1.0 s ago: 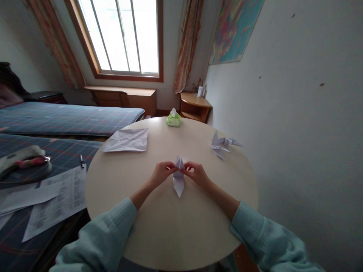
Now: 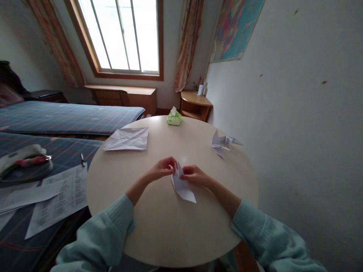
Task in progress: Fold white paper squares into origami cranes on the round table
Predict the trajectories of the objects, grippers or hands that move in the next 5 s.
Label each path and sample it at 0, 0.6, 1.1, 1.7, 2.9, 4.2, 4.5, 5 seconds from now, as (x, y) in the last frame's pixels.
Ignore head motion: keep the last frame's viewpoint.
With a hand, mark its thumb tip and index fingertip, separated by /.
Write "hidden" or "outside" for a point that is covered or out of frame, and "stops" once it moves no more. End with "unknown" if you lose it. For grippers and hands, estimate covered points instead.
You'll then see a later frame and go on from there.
white origami crane: (181, 184) (188, 187) (188, 183) stops
left hand: (178, 171)/(176, 168) (179, 172)/(178, 168) (177, 166)/(175, 168) (177, 166)/(179, 167) (178, 167)/(178, 168) (179, 165)/(178, 166) stops
right hand: (180, 179)/(180, 176) (179, 178)/(179, 177) (180, 174)/(180, 174) (180, 170)/(182, 173) (179, 173)/(180, 175) (180, 168)/(182, 172) (182, 165)/(183, 167) (181, 166)/(182, 169)

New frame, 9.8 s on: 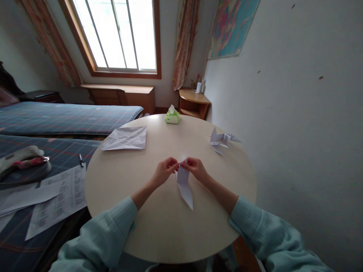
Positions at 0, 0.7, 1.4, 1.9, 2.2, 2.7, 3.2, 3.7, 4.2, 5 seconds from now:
white origami crane: (184, 182) (182, 176) (180, 172) (179, 173) (179, 172) (180, 171) (179, 173) (179, 172) stops
left hand: (181, 164)/(178, 166) (179, 166)/(178, 167) (177, 165)/(176, 166) (176, 164)/(175, 165) (176, 164)/(175, 165) (177, 165)/(176, 167) (174, 165)/(173, 167) (173, 166)/(173, 167) (174, 165)/(172, 167) (176, 171)/(179, 160)

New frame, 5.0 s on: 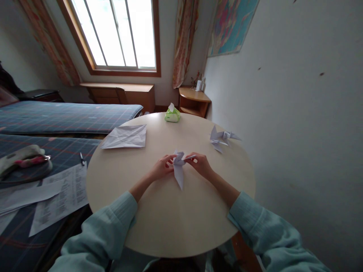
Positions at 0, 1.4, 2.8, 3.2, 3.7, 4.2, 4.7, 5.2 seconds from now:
white origami crane: (179, 167) (179, 156) (177, 156) (178, 157) (180, 157) (185, 166) (182, 160) (180, 159)
left hand: (176, 168)/(178, 158) (179, 164)/(176, 160) (177, 160)/(174, 162) (176, 161)/(175, 161) (179, 162)/(178, 161) (182, 170)/(182, 170) (182, 166)/(181, 165) (179, 167)/(179, 160)
right hand: (185, 160)/(184, 161) (182, 161)/(187, 152) (190, 154)/(186, 153) (180, 163)/(180, 166) (194, 150)/(189, 162) (186, 156)/(189, 161) (187, 152)/(188, 160) (182, 160)/(183, 161)

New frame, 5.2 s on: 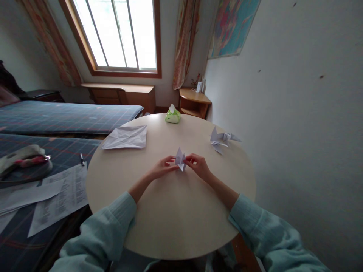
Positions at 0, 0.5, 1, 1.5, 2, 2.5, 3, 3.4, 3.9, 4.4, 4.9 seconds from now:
white origami crane: (180, 160) (179, 168) (179, 170) (178, 170) (179, 170) (181, 172) (182, 169) (182, 161) (179, 161) (179, 168) (180, 168)
left hand: (179, 168)/(179, 161) (178, 164)/(176, 165) (176, 163)/(173, 166) (174, 164)/(173, 165) (175, 166)/(174, 165) (178, 167)/(176, 163) (175, 172)/(181, 162) (179, 168)/(179, 165) (178, 168)/(173, 163) stops

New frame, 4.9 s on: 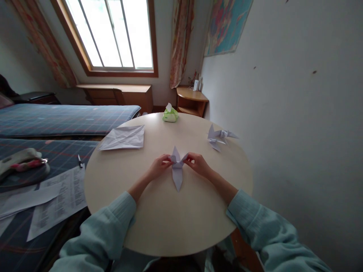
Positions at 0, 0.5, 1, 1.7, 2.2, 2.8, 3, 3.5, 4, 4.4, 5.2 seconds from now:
white origami crane: (178, 166) (206, 144) (222, 148) stops
creased white paper square: (125, 137) (125, 137) (125, 137) (125, 137) (125, 137) (121, 141) (121, 139) (177, 158) (175, 171) (170, 157) (173, 162)
left hand: (174, 162)/(173, 161) (169, 155)/(170, 156) (170, 156)/(170, 158) (166, 158)/(168, 159) (138, 148)/(138, 147) (137, 148)/(139, 148) (130, 143)/(134, 139) (178, 180)/(184, 180) (162, 155)/(155, 145) (161, 157)/(159, 156) (153, 158)/(158, 158)
right hand: (183, 161)/(184, 163) (215, 140)/(215, 142) (232, 146)/(231, 147) (242, 143)/(244, 141) (198, 162)/(198, 164) (198, 162)/(197, 164) (198, 162)/(197, 163) (206, 148)/(201, 156) (192, 156)/(194, 156) (190, 149)/(188, 149) (193, 149)/(189, 155)

